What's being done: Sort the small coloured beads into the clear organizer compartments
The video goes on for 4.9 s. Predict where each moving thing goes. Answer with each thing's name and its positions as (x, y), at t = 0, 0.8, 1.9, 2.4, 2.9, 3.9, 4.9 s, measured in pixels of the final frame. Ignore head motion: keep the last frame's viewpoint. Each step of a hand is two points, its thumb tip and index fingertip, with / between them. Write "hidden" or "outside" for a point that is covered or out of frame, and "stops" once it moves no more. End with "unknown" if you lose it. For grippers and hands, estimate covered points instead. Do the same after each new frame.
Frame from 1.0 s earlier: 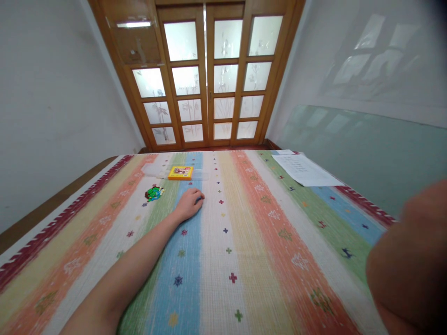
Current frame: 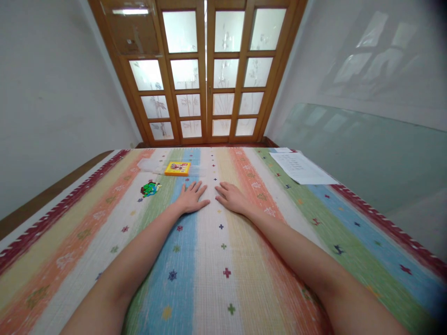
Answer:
clear plastic organizer box: (151, 166) (151, 166) (151, 166) (151, 166) (151, 167) hidden (140, 170)
left hand: (210, 202)/(207, 187) (199, 191)/(199, 183) (160, 182)/(155, 176) unknown
right hand: (216, 198)/(216, 188) (212, 195)/(212, 184) (192, 180)/(195, 169) (192, 180)/(195, 169) (193, 180)/(195, 169) (192, 180)/(195, 169) (212, 190)/(210, 187)

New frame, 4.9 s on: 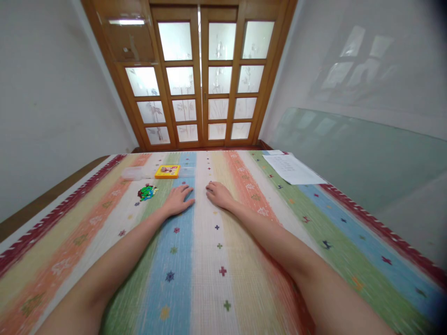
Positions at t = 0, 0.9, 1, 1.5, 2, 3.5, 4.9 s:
right hand: (208, 192)/(206, 189) (217, 201)/(216, 193) stops

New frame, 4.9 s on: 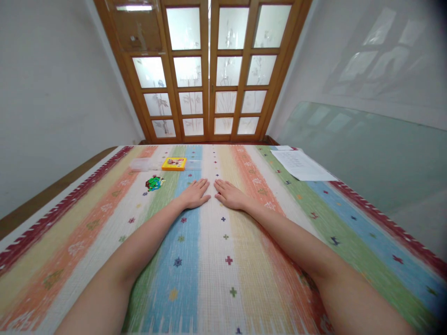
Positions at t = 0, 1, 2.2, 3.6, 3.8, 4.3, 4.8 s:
pile of small coloured beads: (154, 183) (174, 183) (218, 188) (213, 190) stops
clear plastic organizer box: (145, 165) (145, 165) (145, 165) (169, 167) (178, 169) stops
small yellow printed box: (174, 164) (174, 164) (174, 164) (174, 164) (174, 164) (195, 164) (195, 164)
left hand: (210, 197)/(211, 184) (181, 184)/(180, 178) (224, 192)/(224, 183) (161, 160)/(157, 157) (174, 160)/(167, 156) (180, 167)/(177, 159) (182, 168)/(178, 159)
right hand: (215, 196)/(213, 185) (217, 192)/(214, 188) (231, 177)/(229, 181) (212, 166)/(212, 159) (215, 167)/(215, 162) (201, 167)/(201, 159) (201, 166)/(202, 160)

